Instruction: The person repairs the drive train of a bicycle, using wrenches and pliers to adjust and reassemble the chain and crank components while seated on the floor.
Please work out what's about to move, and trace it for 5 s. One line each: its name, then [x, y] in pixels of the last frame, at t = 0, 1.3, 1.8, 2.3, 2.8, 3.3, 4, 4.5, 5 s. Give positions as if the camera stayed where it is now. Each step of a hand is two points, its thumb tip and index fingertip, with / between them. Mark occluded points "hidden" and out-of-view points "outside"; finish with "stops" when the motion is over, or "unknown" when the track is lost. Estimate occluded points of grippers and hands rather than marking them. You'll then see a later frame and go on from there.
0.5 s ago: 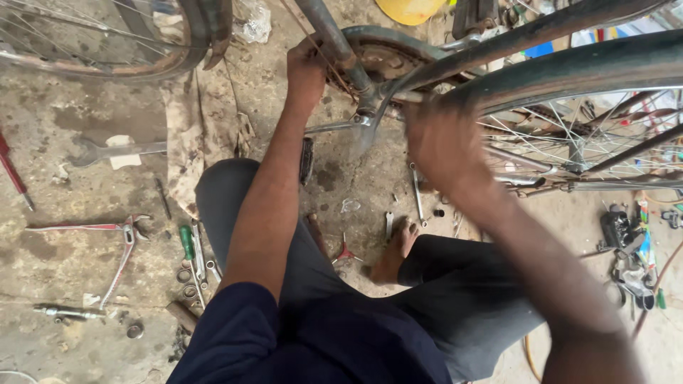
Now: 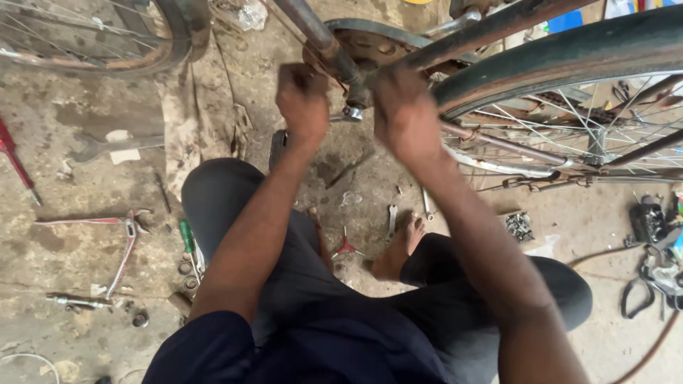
dark teal bicycle chain guard: [368, 27] [347, 13] [343, 13] [346, 14] [340, 10] [340, 10] [337, 17] [345, 16] [346, 17]
left hand: [322, 68]/[311, 69] [327, 71]/[319, 54] [332, 61]/[320, 47] [330, 57]/[319, 41] [326, 48]/[315, 43] [325, 52]/[319, 44] [339, 51]/[322, 43] [334, 54]/[323, 41] [334, 54]/[322, 39]
right hand: [380, 99]/[375, 89] [373, 32]/[377, 18] [374, 26]/[376, 22] [363, 24]/[370, 24] [366, 23]/[366, 16] [367, 22]/[364, 12] [355, 29]/[360, 19] [361, 31]/[364, 21] [364, 28]/[366, 20]

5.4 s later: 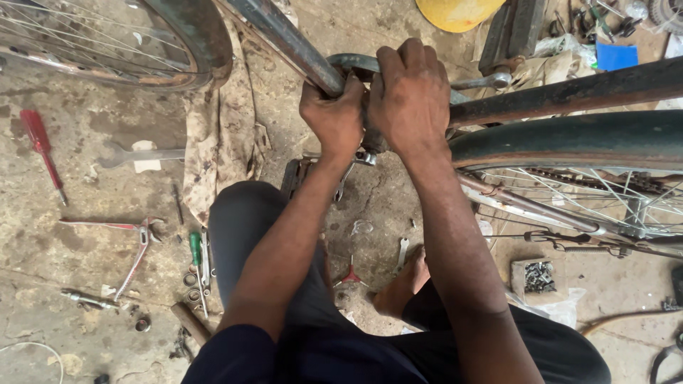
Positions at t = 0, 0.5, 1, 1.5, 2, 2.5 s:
left hand: [353, 77]/[346, 77] [353, 81]/[345, 75] [356, 73]/[348, 75] [361, 77]/[351, 73] [319, 84]/[339, 82] [330, 96]/[346, 84]
right hand: [380, 76]/[386, 65] [382, 79]/[383, 60] [382, 79]/[385, 60] [372, 78]/[372, 54] [363, 75]/[373, 59] [368, 76]/[378, 63]

